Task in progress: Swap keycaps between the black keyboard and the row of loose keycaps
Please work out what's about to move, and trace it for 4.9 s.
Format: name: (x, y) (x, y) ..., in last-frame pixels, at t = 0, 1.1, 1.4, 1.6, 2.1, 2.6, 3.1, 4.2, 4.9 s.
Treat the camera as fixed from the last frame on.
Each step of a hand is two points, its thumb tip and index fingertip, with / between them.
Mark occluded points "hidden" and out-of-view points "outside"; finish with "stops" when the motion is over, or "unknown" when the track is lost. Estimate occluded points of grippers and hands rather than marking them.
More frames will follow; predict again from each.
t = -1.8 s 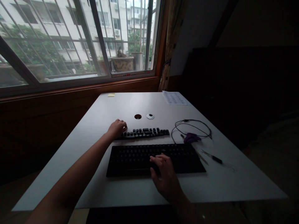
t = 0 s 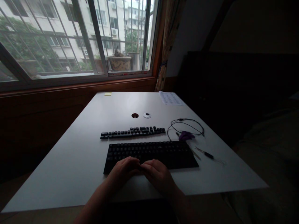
black keycap: (140, 165) (149, 158) (146, 157) (146, 157) (145, 157) (146, 157) (146, 157) hidden hidden
left hand: (140, 170)/(139, 163) (115, 172)/(112, 152) stops
right hand: (144, 171)/(141, 168) (151, 158)/(149, 156) (147, 157)/(145, 155) (147, 157)/(145, 156) (147, 157)/(146, 155) (147, 157)/(146, 155) (147, 157)/(146, 155) (148, 170)/(144, 160) (148, 171)/(144, 161)

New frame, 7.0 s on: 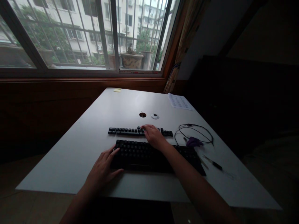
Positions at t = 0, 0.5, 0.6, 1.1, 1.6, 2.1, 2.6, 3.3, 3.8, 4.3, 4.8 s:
black keycap: (139, 128) (139, 128) (139, 128) (138, 125) (141, 129) (156, 157) (154, 158) (154, 159) (156, 156) (149, 161) (149, 160)
left hand: (119, 167)/(119, 149) (119, 167)/(119, 149) (119, 168)/(119, 149) (119, 168)/(120, 149) (119, 167)/(120, 149) (119, 167)/(120, 149) (118, 167)/(119, 149) (119, 167)/(119, 150) (120, 166)/(122, 153) (136, 169)/(145, 160) (137, 168)/(147, 160)
right hand: (145, 132)/(141, 128) (142, 130)/(138, 127) (142, 128)/(138, 125) (139, 125)/(137, 123) (143, 131)/(143, 131) (157, 158)/(156, 157) (157, 160)/(153, 159) (156, 162)/(153, 159) (157, 158)/(155, 153) (149, 164)/(150, 158) (149, 163)/(150, 157)

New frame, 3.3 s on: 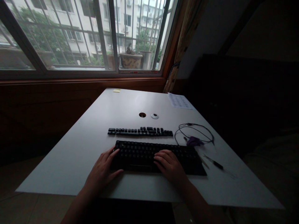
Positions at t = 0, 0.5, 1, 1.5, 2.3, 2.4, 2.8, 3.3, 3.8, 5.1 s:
black keycap: (154, 159) (156, 156) (149, 161) (149, 160) (143, 159) (142, 159) (140, 158) (141, 158) (141, 161) (154, 158)
left hand: (119, 168)/(119, 150) (119, 166)/(122, 154) (136, 169)/(145, 160) (137, 168)/(147, 160) (142, 160)/(140, 159) (141, 160)/(140, 159) (140, 159)/(138, 159) (139, 157)/(137, 158) (141, 162)/(140, 163) (117, 164)/(118, 149)
right hand: (156, 162)/(153, 159) (157, 158)/(155, 153) (149, 164)/(150, 158) (149, 163)/(150, 157) (146, 162)/(145, 156) (146, 162)/(144, 155) (147, 162)/(142, 155) (147, 163)/(144, 156) (146, 165)/(142, 158) (156, 160)/(155, 157)

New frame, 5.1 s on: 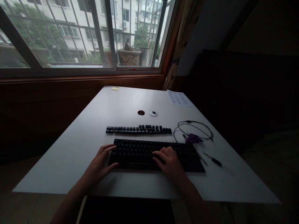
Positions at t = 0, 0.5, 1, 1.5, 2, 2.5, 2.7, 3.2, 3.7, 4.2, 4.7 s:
right hand: (155, 158)/(153, 154) (156, 159)/(154, 152) (154, 170)/(153, 155) (156, 169)/(153, 156) (158, 170)/(154, 157) (158, 168)/(154, 158) (159, 167)/(155, 157) (160, 166)/(155, 159) (157, 167)/(152, 159) (154, 165)/(150, 154) (155, 152)/(149, 144)

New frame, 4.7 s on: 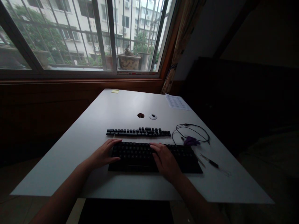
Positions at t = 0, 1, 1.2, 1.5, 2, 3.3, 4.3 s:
black keycap: (140, 129) (140, 129) (140, 129) (139, 126) (145, 130) (156, 157) (145, 158)
left hand: (118, 157)/(122, 141) (119, 158)/(122, 141) (119, 158)/(122, 141) (119, 158)/(122, 141) (118, 158)/(122, 141) (118, 158)/(122, 141) (145, 159)/(143, 160)
right hand: (155, 154)/(149, 147) (144, 128)/(139, 127) (142, 126)/(139, 124) (140, 126)/(138, 124) (146, 131)/(145, 130) (158, 160)/(155, 159) (148, 162)/(148, 156)

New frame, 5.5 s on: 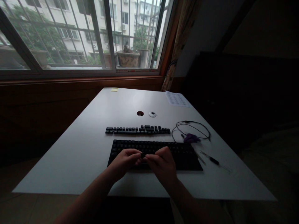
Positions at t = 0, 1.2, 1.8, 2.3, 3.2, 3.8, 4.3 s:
black keycap: (143, 156) (157, 156) (156, 156) hidden hidden hidden hidden
left hand: (142, 155)/(142, 157) (118, 148)/(118, 140) (119, 151)/(119, 139) stops
right hand: (147, 158)/(146, 157) (158, 157)/(157, 154) (158, 157)/(157, 153) (158, 169)/(154, 158) (159, 171)/(158, 159) stops

